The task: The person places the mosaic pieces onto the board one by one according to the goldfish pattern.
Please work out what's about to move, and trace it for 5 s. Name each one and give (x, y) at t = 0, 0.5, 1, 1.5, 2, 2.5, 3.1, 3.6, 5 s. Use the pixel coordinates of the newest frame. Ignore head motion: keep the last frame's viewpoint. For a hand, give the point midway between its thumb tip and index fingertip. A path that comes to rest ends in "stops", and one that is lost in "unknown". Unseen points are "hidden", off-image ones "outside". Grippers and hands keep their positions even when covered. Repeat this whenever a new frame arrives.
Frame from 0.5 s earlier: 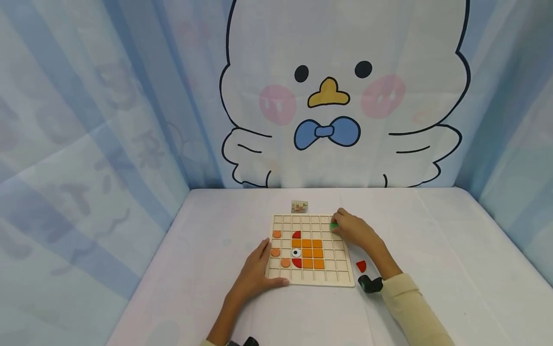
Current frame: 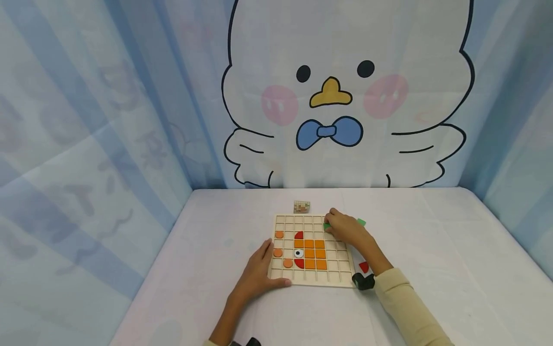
green square tile: (349, 224) (349, 224) (349, 224) (349, 224) (349, 224) (350, 225) (351, 224) (340, 227) (328, 235)
right hand: (327, 227) (327, 226) (327, 226) (333, 224) (347, 223) (348, 225) (350, 225) (339, 228) (328, 234)

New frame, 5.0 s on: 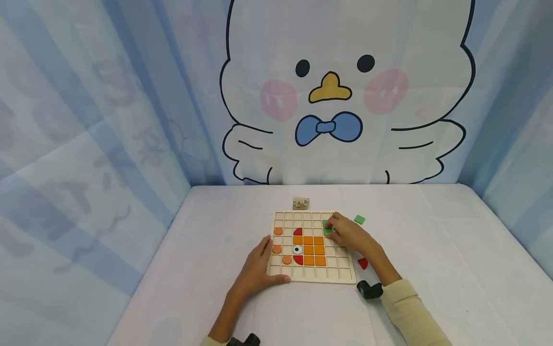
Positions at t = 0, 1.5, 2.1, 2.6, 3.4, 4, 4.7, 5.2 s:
green square tile: (359, 219) (358, 219) (358, 221) (352, 223) (338, 230) stops
right hand: (327, 231) (356, 219) (358, 222) (350, 224) (336, 231) (336, 231) (342, 236) (353, 254)

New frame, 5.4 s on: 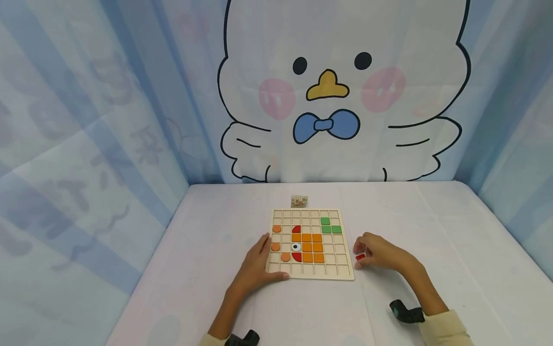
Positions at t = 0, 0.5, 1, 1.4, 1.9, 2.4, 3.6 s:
red quarter-circle tile: (360, 257) (360, 253) (359, 252) (361, 251) (351, 250) (332, 254) (329, 256)
right hand: (355, 258) (358, 255) (357, 255) (356, 254) (347, 252) (328, 258) (327, 257)

